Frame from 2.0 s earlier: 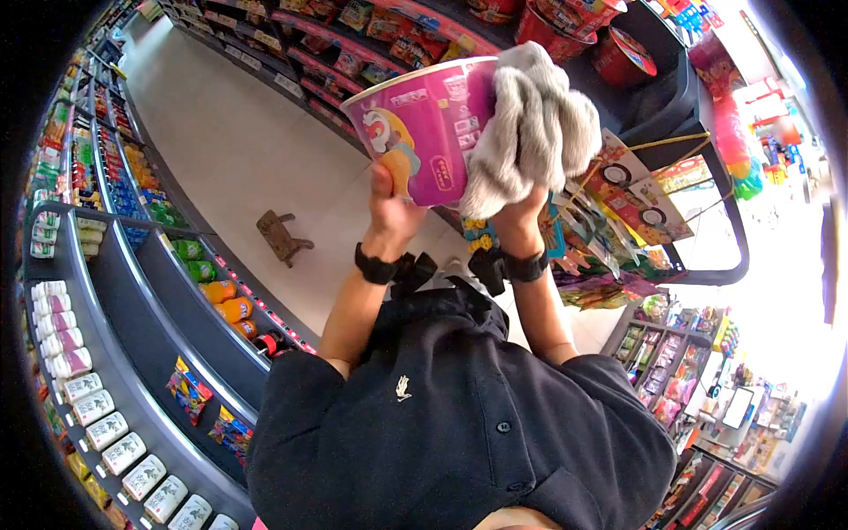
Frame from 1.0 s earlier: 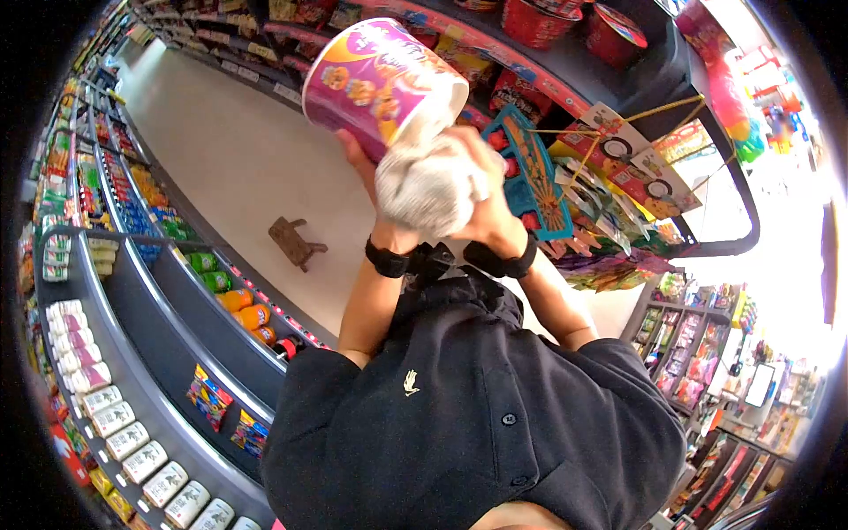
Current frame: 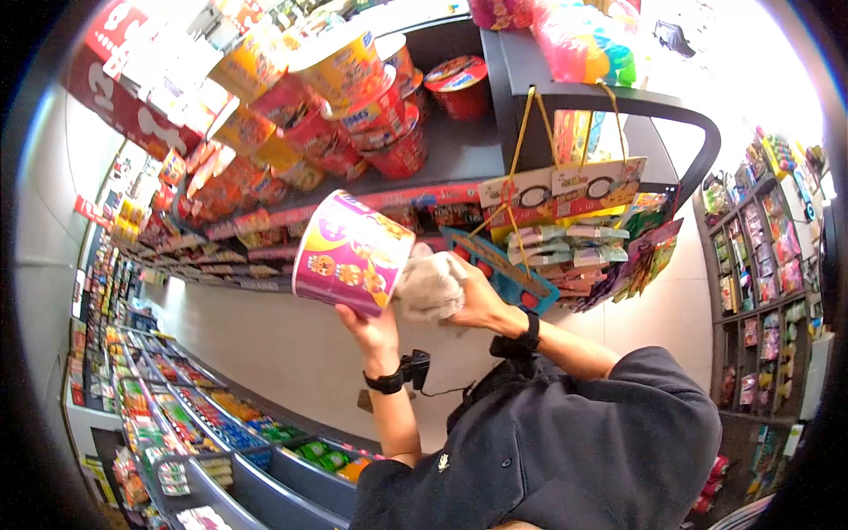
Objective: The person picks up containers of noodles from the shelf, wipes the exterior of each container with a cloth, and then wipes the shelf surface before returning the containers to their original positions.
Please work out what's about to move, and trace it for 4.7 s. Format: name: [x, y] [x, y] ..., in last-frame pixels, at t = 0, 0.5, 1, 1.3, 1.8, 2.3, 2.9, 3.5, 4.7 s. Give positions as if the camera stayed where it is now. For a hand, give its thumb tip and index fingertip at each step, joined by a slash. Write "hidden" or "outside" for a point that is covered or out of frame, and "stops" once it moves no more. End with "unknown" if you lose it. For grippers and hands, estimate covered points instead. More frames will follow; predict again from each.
purple noodle tub: [351, 253] [471, 29] [497, 28] stops
red BIG noodle tub: [460, 87] [460, 87] [460, 87] [460, 87] [448, 82] [463, 129] [400, 258] [369, 326] [378, 346]
grey cleaning cloth: [429, 284] [461, 250] [465, 248] [455, 264] [457, 274] [458, 273] [464, 242] [422, 236] [389, 314]
left hand: [334, 305]/[341, 259] [476, 39]/[433, 24] [490, 49]/[435, 29] [465, 80]/[449, 53] [459, 89]/[462, 80] [434, 121]/[432, 116] [344, 260]/[346, 246] [324, 354]/[309, 316] [344, 395]/[357, 349]
right hand: [429, 306]/[428, 261] [459, 268]/[450, 232] [466, 261]/[454, 230] [459, 272]/[445, 248] [461, 283]/[444, 258] [456, 280]/[443, 260] [470, 209]/[442, 219] [429, 274]/[422, 268] [392, 342]/[380, 313]

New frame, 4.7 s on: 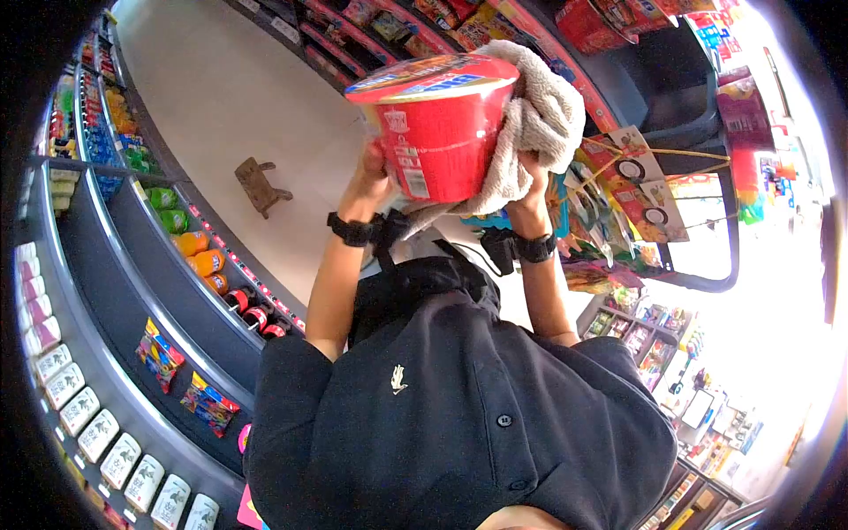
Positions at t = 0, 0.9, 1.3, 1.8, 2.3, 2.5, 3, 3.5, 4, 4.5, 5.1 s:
red BIG noodle tub: [437, 127] [437, 116] [441, 117] [417, 125] [460, 164] [443, 158] [423, 147] [406, 138] [450, 98] [487, 57] hidden
grey cleaning cloth: [537, 122] [531, 154] [542, 142] [545, 134] [556, 119] [528, 108] [510, 114] [527, 132] [569, 128] [539, 153] [588, 167]
left hand: [361, 148]/[407, 108] [422, 157]/[383, 87] [364, 135]/[413, 115] [305, 145]/[373, 100] [425, 180]/[421, 87] [397, 156]/[404, 91] [341, 140]/[387, 110] [304, 145]/[347, 114] [429, 161]/[420, 100] [439, 71]/[475, 44] unknown
right hand: [510, 147]/[514, 107] [488, 173]/[501, 135] [497, 167]/[501, 133] [559, 172]/[545, 135] [523, 142]/[532, 97] [505, 117]/[510, 81] [483, 136]/[507, 85] [504, 155]/[515, 114] [558, 133]/[548, 97] [527, 181]/[552, 134] [582, 181]/[595, 149]

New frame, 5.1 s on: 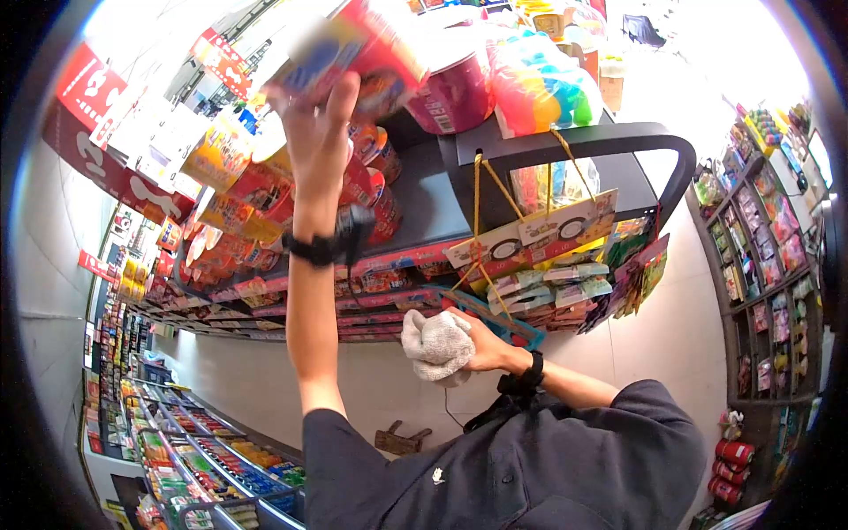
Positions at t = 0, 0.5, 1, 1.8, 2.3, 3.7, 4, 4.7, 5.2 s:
grey cleaning cloth: [437, 346] [434, 319] [392, 289] [381, 304] [428, 179] [425, 173] [427, 141] [432, 124] [414, 111]
left hand: [350, 72]/[337, 61] [381, 63]/[349, 43] [391, 326]/[408, 307] [346, 305]/[384, 281] [360, 254]/[344, 236] [366, 252]/[354, 237] stops
right hand: [441, 361]/[432, 326] [434, 332]/[429, 301] [375, 317]/[367, 282] [359, 330]/[391, 286] [419, 188]/[447, 152] [412, 173]/[424, 158] [418, 147]/[442, 122] [413, 113]/[439, 102] [412, 119]/[424, 95]

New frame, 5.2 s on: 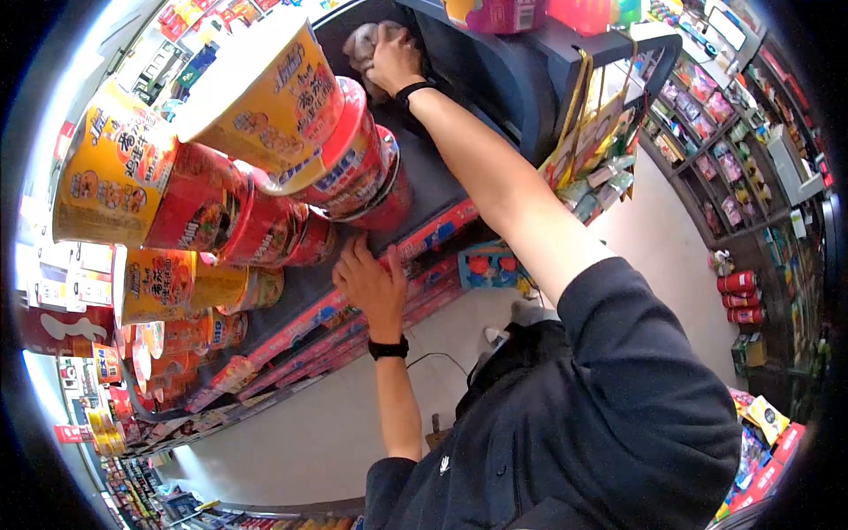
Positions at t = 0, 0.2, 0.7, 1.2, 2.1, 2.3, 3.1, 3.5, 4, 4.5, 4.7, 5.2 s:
grey cleaning cloth: [371, 50] [391, 75] [361, 36] [381, 79] [443, 182] [434, 168] [376, 374] [242, 388] [116, 381] [141, 315] [140, 327] [137, 351]
left hand: [390, 242]/[361, 232] [391, 244]/[362, 233] [390, 241]/[359, 233] [391, 241]/[361, 235] [390, 248]/[361, 244] [390, 248]/[361, 245] [375, 384]/[369, 352] unknown
right hand: [369, 61]/[383, 28] [387, 82]/[400, 58] [355, 55]/[381, 16] [365, 87]/[387, 47] [432, 199]/[448, 181] [432, 196]/[448, 161] [412, 399]/[371, 358] [410, 396]/[373, 351] [448, 376]/[415, 336] [491, 340]/[471, 298] [485, 333]/[463, 294] [452, 342]/[426, 300]

